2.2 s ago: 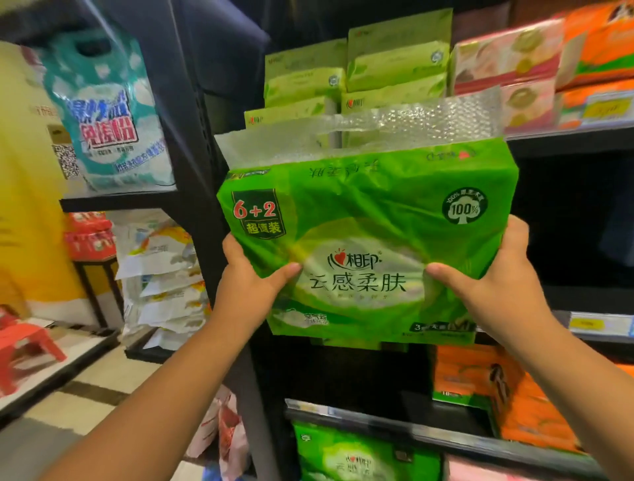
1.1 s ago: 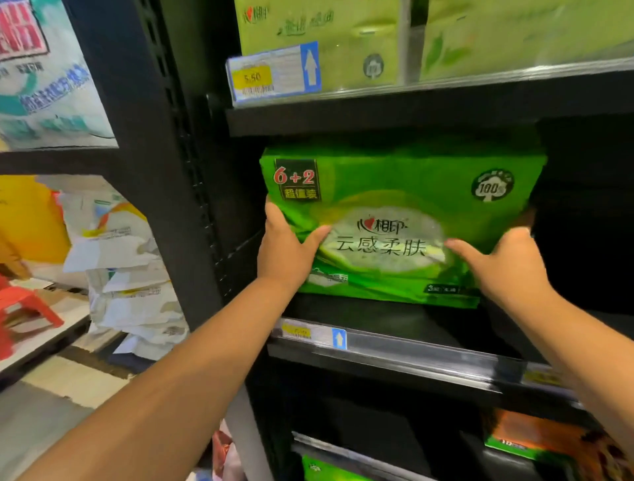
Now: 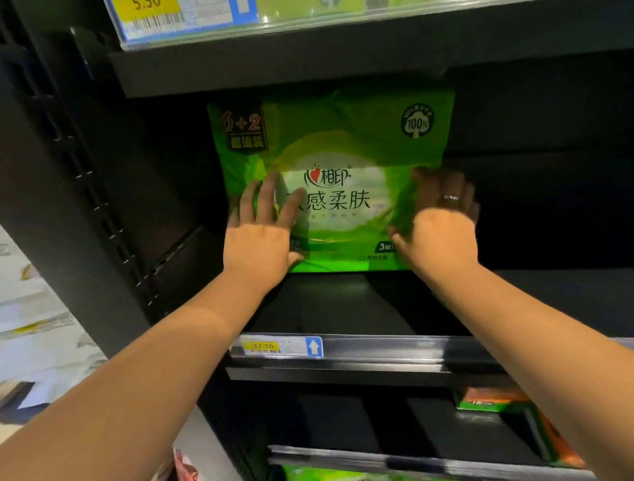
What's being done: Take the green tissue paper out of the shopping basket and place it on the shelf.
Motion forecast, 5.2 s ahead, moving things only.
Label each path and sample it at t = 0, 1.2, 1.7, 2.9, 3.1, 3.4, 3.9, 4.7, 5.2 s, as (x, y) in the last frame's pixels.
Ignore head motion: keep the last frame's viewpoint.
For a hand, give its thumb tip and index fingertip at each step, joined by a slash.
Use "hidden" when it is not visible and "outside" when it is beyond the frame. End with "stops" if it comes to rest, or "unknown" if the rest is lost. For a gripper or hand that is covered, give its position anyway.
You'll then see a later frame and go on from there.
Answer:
green tissue multipack: (332, 181) (348, 182) stops
left hand: (297, 261)/(291, 189) outside outside outside outside outside outside outside outside
right hand: (387, 227)/(405, 182) outside outside outside outside outside outside outside outside

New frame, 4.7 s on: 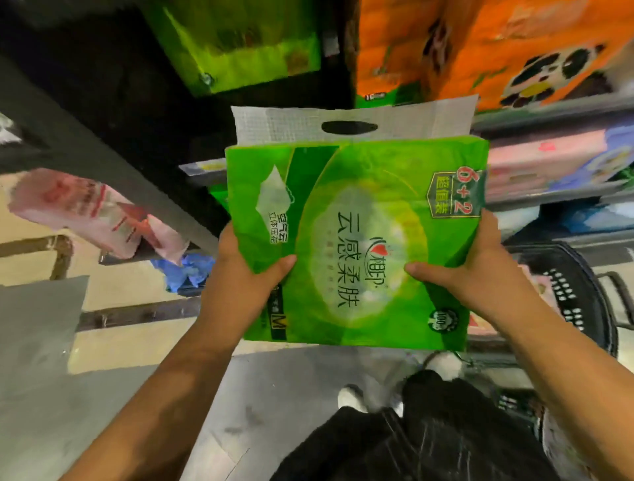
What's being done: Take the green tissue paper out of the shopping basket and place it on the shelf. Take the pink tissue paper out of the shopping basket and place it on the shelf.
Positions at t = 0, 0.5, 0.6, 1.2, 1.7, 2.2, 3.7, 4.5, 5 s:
green tissue multipack: (355, 243) (237, 43) outside hidden hidden outside outside stops
left hand: (288, 252)/(240, 213) (113, 94)/outside outside unknown
right hand: (410, 267)/(458, 208) (367, 107)/outside (363, 2)/outside unknown

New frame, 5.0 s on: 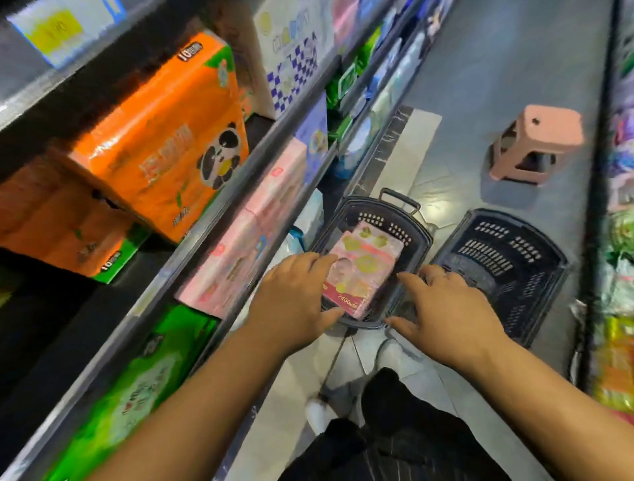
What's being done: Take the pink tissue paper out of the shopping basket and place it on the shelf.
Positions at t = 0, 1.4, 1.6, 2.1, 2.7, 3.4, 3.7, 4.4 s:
pink tissue pack with baby picture: (357, 275) (342, 259) (342, 258) (336, 258) (276, 353) outside hidden outside
left hand: (343, 309)/(331, 257) (344, 284)/(318, 286) (344, 283)/(320, 282) (340, 289)/(303, 289) (271, 385)/(194, 385) unknown
right hand: (384, 312)/(397, 265) (357, 266)/(363, 238) (356, 267)/(364, 243) (357, 268)/(362, 237) (314, 329)/(307, 271) (176, 323)/(162, 183) outside outside

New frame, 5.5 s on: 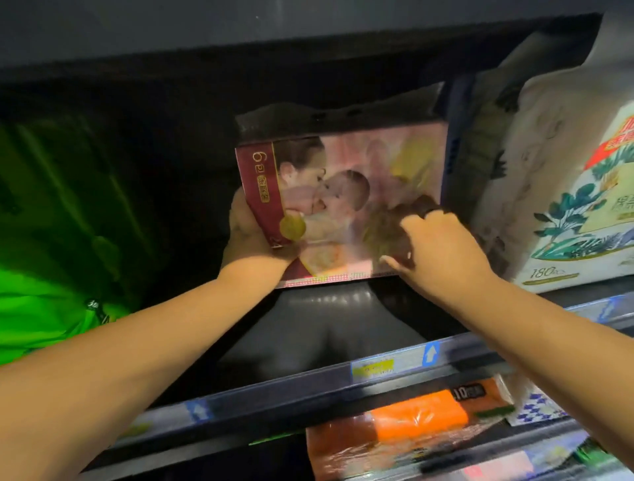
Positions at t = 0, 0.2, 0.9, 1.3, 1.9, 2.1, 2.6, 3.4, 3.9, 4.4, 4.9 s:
pink tissue pack with baby picture: (345, 203) (344, 197) (350, 176) (353, 172) (388, 192) stops
left hand: (300, 240)/(252, 190) (315, 232)/(255, 183) (319, 215)/(280, 168) (322, 217)/(288, 163) (409, 367)/(394, 289) outside/(492, 454) outside outside outside outside outside
right hand: (385, 252)/(407, 229) (381, 250)/(386, 248) (364, 252)/(367, 209) (369, 247)/(375, 210) (463, 368)/(471, 290) outside/(580, 450) outside outside outside outside outside

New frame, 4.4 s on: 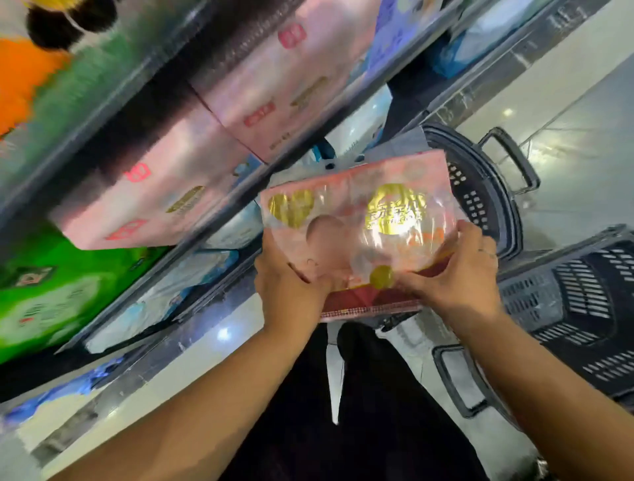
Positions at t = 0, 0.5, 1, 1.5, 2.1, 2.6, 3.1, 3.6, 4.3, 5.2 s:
pink tissue pack with baby picture: (359, 233) (260, 265) hidden hidden hidden hidden hidden hidden hidden hidden
left hand: (349, 276)/(288, 223) (215, 373)/outside unknown
right hand: (389, 276)/(442, 235) (375, 367)/(561, 96) unknown

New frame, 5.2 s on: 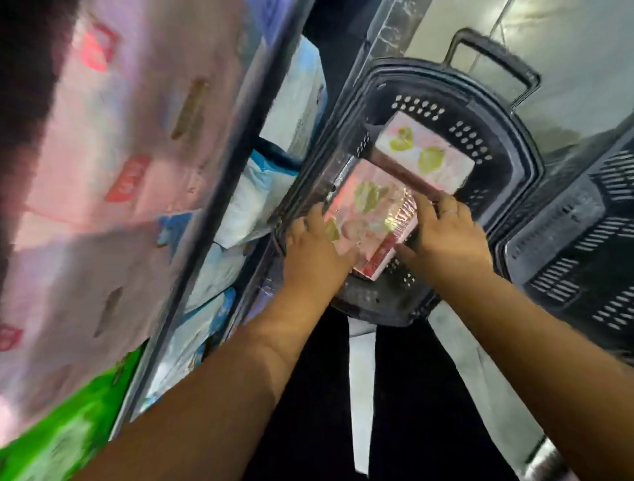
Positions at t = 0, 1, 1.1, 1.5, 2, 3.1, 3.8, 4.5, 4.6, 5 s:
left hand: (359, 247)/(317, 202) (368, 250)/(332, 247) (369, 249)/(327, 246) (380, 284)/(296, 258) unknown
right hand: (400, 236)/(424, 185) (388, 231)/(404, 172) (390, 235)/(409, 172) (410, 259)/(474, 150) unknown

